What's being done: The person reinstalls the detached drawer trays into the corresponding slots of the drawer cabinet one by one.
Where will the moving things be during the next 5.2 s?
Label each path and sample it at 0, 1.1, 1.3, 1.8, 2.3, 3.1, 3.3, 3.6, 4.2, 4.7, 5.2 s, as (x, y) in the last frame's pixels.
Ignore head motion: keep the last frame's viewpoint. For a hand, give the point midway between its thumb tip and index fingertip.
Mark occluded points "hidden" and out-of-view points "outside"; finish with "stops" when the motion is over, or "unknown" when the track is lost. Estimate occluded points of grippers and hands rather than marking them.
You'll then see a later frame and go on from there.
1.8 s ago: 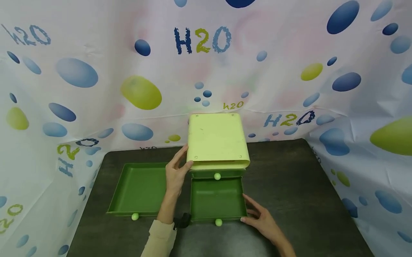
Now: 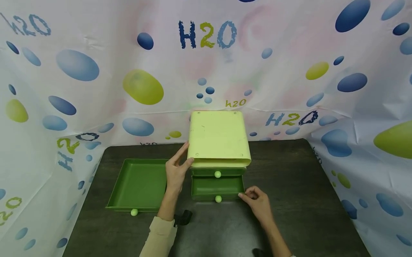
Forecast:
green drawer tray with round knob: (218, 188) (217, 182) stops
left hand: (190, 152) (190, 151) (189, 151) (190, 151) (190, 151) (186, 156) (185, 158) (183, 159) (172, 167) (164, 170) (159, 173)
right hand: (242, 195) (241, 175) (240, 174) (240, 174) (240, 174) (244, 171) (245, 170) (247, 167) (252, 160) (252, 153) (251, 150)

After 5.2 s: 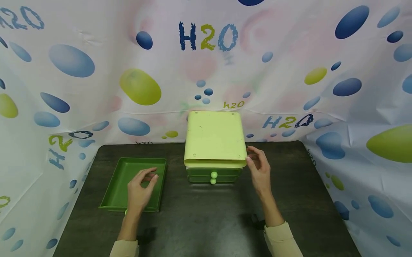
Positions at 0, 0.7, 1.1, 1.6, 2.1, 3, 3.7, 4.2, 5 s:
green drawer tray with round knob: (135, 183) (135, 183) (135, 183) (135, 183) (135, 183) (137, 185) (139, 185) (139, 187) (146, 188)
left hand: (156, 173) (139, 180) (134, 183) (122, 185) (118, 189) (119, 189) (117, 188) (117, 191) (124, 195)

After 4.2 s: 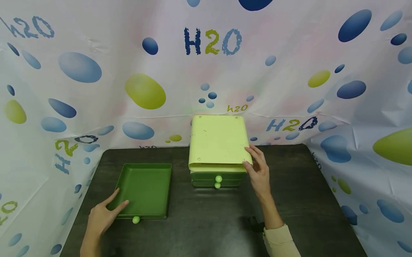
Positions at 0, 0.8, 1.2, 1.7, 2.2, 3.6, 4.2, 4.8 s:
green drawer tray with round knob: (144, 191) (150, 191) (152, 192) (156, 194) (158, 195) (158, 208) (159, 210) (167, 209)
left hand: (121, 196) (128, 199) (130, 201) (134, 204) (135, 209) (131, 223) (130, 225) (139, 221)

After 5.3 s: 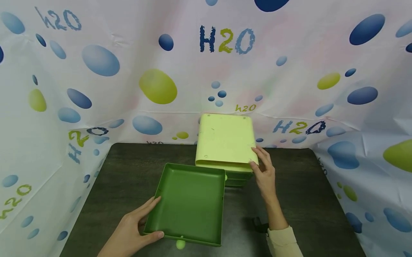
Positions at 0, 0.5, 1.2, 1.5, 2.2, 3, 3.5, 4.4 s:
green drawer tray with round knob: (189, 204) (196, 205) (210, 207) (213, 208) (224, 208) (225, 200) (227, 196) (229, 189)
left hand: (161, 212) (170, 214) (183, 215) (186, 216) (196, 216) (200, 209) (202, 206) (206, 195)

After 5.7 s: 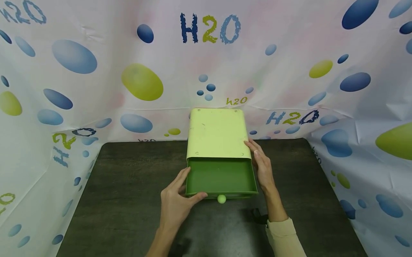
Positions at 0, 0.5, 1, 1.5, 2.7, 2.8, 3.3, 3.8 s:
green drawer tray with round knob: (221, 177) (221, 175) (220, 173) (220, 170) (218, 165) stops
left hand: (198, 180) (196, 178) (196, 175) (194, 173) (194, 161) (194, 161) (194, 158) (194, 154)

